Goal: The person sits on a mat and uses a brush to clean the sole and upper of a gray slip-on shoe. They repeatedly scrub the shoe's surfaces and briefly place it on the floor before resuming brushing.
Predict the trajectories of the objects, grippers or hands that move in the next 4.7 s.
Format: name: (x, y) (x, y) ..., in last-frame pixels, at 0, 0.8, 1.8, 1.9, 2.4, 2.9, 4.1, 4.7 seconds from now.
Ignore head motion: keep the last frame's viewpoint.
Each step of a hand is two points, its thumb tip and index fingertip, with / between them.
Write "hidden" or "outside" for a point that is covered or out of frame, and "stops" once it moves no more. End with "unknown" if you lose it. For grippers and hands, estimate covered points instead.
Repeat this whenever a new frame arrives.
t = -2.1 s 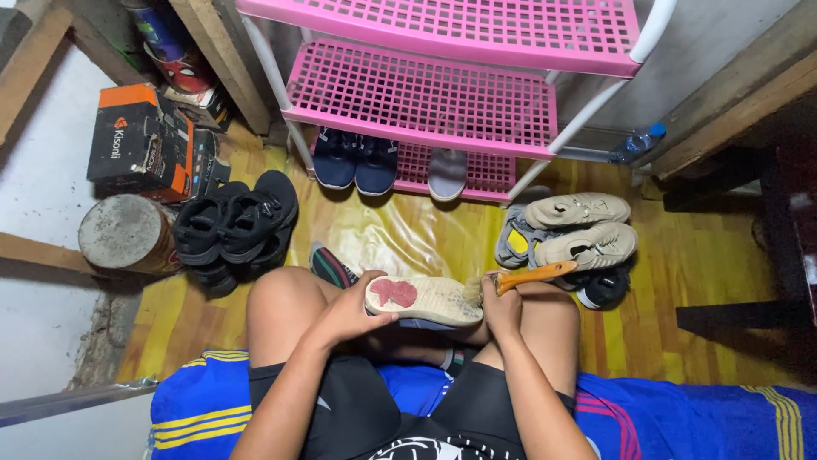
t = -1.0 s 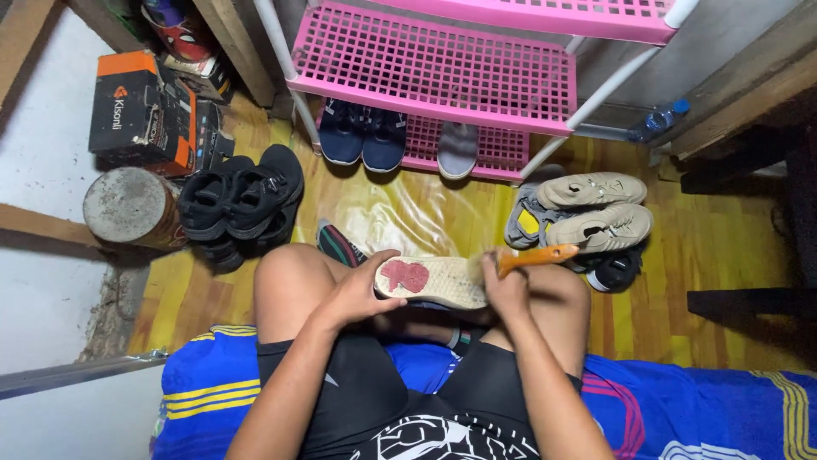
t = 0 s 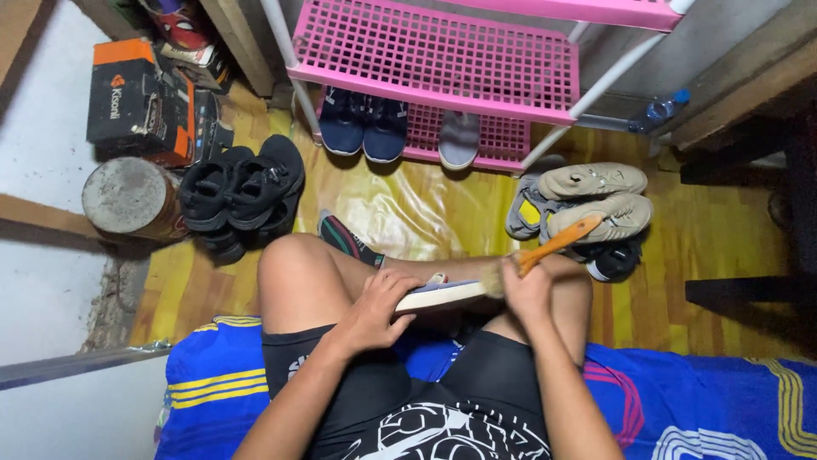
gray slip-on shoe: (440, 295) (434, 307) (436, 310) (437, 296) (433, 279) (437, 279) (440, 278) (472, 287)
paintbrush with orange wooden handle: (539, 253) (501, 268) (522, 281) (522, 281) (487, 280) (507, 261) (379, 187) (391, 262)
left hand: (412, 319)/(424, 283) (405, 335)/(403, 305) (447, 295)/(433, 286) (447, 287)/(432, 280) (434, 263)/(422, 263) (442, 263)/(430, 265) (397, 219)/(389, 206) (432, 270)/(416, 259)
right hand: (501, 257)/(511, 266) (479, 273)/(495, 280) (480, 276)/(501, 269) (485, 276)/(489, 268) (460, 281)/(464, 273) (484, 252)/(490, 244) (446, 271)/(451, 259) (483, 259)/(481, 258)

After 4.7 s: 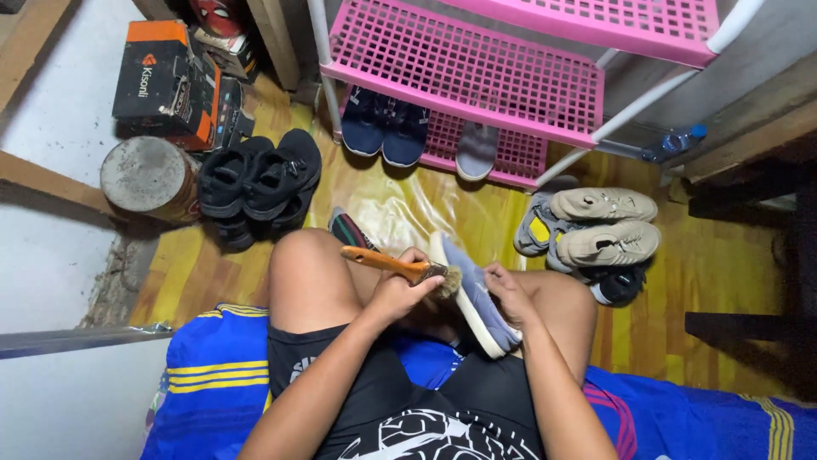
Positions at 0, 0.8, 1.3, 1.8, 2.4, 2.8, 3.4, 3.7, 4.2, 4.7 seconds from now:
gray slip-on shoe: (475, 299) (458, 313) (446, 313) (451, 318) (455, 323) (457, 322) (452, 318) stops
paintbrush with orange wooden handle: (402, 267) (412, 246) (401, 234) (415, 248) (412, 248) (422, 255) (401, 240) (410, 245) (407, 251) (415, 259)
left hand: (443, 279)/(428, 266) (438, 261)/(415, 274) (413, 243)/(402, 242) (427, 268)/(418, 270) (444, 267)/(433, 266) (441, 280)/(427, 283) (428, 258)/(416, 261) (431, 258)/(416, 261) (432, 275)/(420, 271) (423, 269)/(420, 252)
right hand: (489, 273)/(487, 272) (460, 285)/(459, 284) (447, 298)/(450, 289) (445, 304)/(447, 294) (450, 299)/(452, 291) (458, 294)/(452, 284) stops

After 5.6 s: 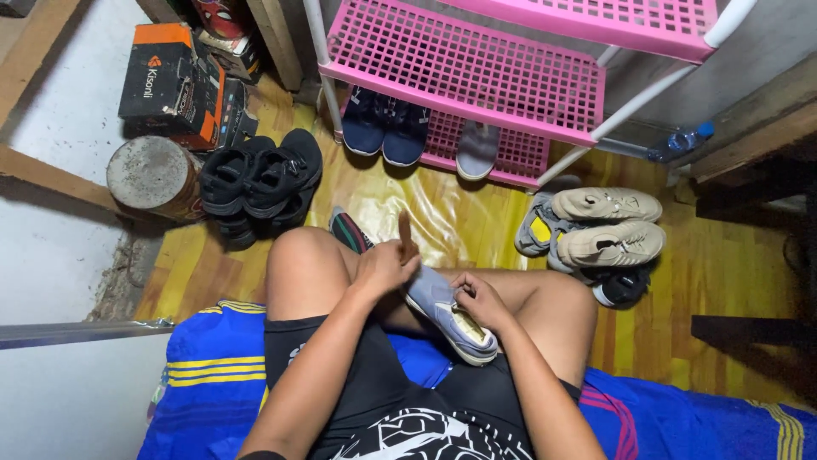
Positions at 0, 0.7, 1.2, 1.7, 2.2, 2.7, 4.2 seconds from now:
gray slip-on shoe: (448, 313) (448, 318) (431, 296) (445, 314) (438, 314) (458, 311) (437, 302)
paintbrush with orange wooden handle: (407, 243) (411, 237) (413, 240) (412, 252) (407, 244) (424, 251) (406, 234)
left hand: (420, 259)/(406, 260) (428, 258)/(421, 257) (420, 252)/(412, 255) (439, 269)/(426, 273) (433, 259)/(423, 266) (438, 268)/(422, 277) (432, 244)/(421, 242)
right hand: (456, 295)/(450, 286) (449, 303)/(447, 294) (438, 310)/(434, 301) (453, 304)/(458, 296) (448, 306)/(454, 304) (465, 296)/(474, 291) (435, 311)/(446, 308)

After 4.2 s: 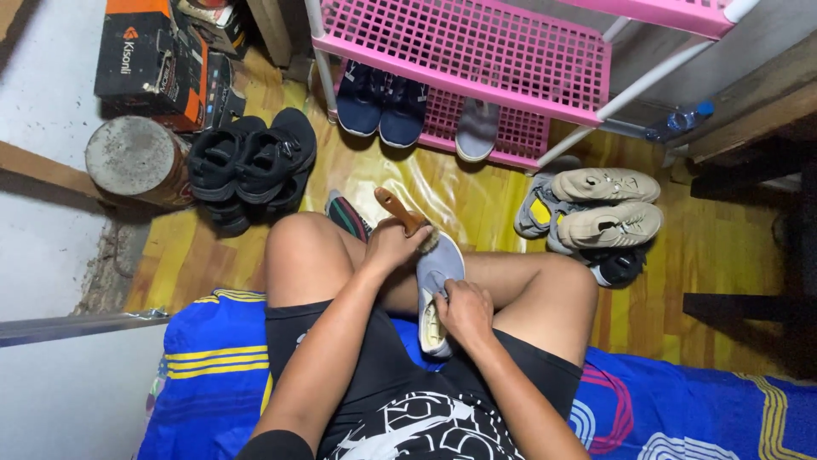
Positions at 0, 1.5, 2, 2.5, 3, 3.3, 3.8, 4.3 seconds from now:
gray slip-on shoe: (438, 287) (447, 277) (435, 269) (452, 277) (440, 266) (433, 267) (449, 264) (451, 265)
paintbrush with orange wooden handle: (407, 218) (418, 228) (409, 211) (437, 233) (409, 237) (393, 198) (429, 235) (430, 242)
left hand: (434, 229)/(422, 227) (431, 250)/(415, 239) (416, 220)/(405, 214) (450, 244)/(436, 247) (423, 251)/(403, 246) (431, 208)/(410, 212) (448, 250)/(427, 250) (448, 251)/(441, 246)
right hand: (436, 297)/(447, 293) (438, 294)/(441, 296) (435, 288)/(440, 293) (435, 291)/(439, 296) (436, 285)/(438, 282) (439, 285)/(440, 281) (461, 268)/(464, 264) (471, 258)/(475, 255)

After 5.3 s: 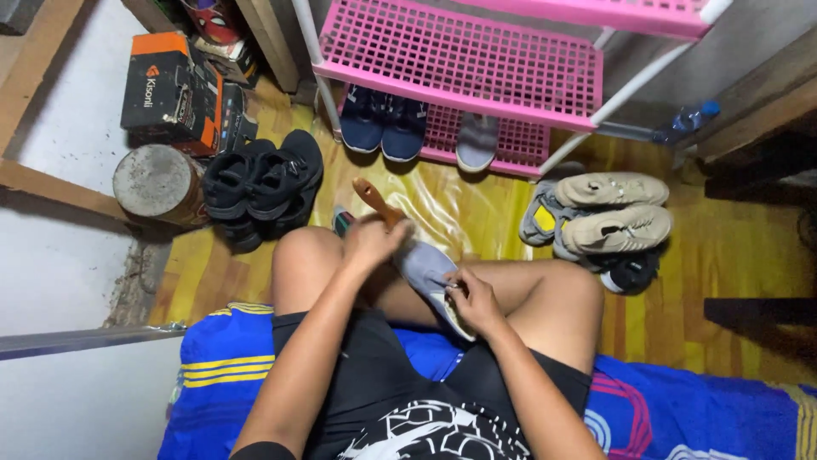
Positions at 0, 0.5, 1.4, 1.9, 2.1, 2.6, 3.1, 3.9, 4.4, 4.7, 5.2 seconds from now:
gray slip-on shoe: (433, 281) (438, 294) (438, 291) (446, 260) (433, 281) (444, 277) (462, 277) stops
paintbrush with orange wooden handle: (386, 213) (410, 234) (488, 267) (494, 278) (481, 271) (484, 292) (442, 343) (452, 336) (448, 331) (457, 315) (450, 334)
left hand: (408, 224)/(394, 230) (432, 258)/(412, 259) (418, 244)/(419, 240) (394, 266)/(396, 260) (400, 276)/(397, 273) (410, 273)/(410, 263) (403, 276)/(415, 268) (407, 272)/(422, 264) stops
right hand: (447, 289)/(450, 284) (444, 288)/(446, 283) (459, 271)/(463, 263) (455, 273)/(458, 252) (451, 266)/(456, 249) (477, 262)/(481, 248) (421, 319)/(418, 310) (425, 320)/(422, 303) (428, 296)/(431, 288) (442, 278)/(449, 275) (421, 323)/(412, 308)

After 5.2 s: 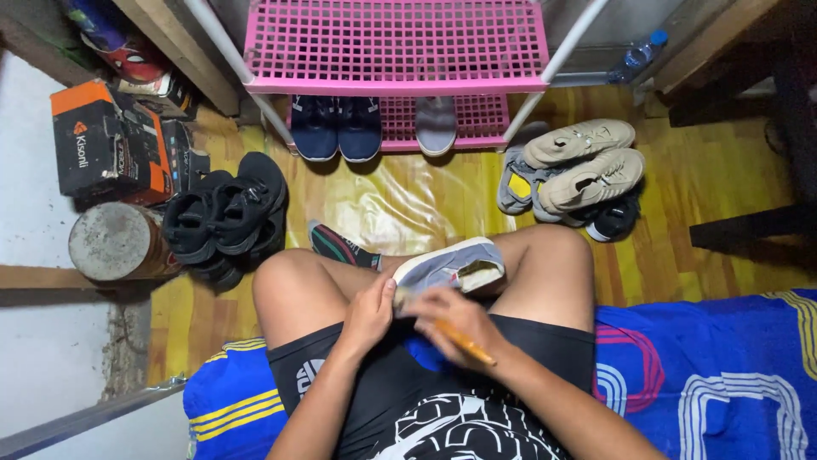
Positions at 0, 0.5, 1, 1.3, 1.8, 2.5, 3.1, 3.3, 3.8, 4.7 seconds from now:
paintbrush with orange wooden handle: (446, 330) (474, 297) (476, 313) (471, 317) (491, 296) (494, 287) (489, 282) (503, 271) (517, 267) (432, 340)
left hand: (392, 275)/(401, 266) (397, 282)/(404, 267) (394, 279)/(403, 262) (391, 279)/(398, 261) (396, 287)/(403, 261) (400, 281)/(406, 262) (405, 282)/(405, 262) (408, 286)/(409, 266) (409, 285)/(410, 265) (397, 284)/(403, 266)
right hand: (415, 325)/(402, 313) (466, 284)/(459, 267) (453, 304)/(443, 296) (448, 311)/(435, 305) (482, 291)/(474, 278) (488, 278)/(476, 266) (463, 281)/(469, 267) (483, 262)/(496, 249) (493, 255)/(501, 251) (406, 339)/(412, 321)

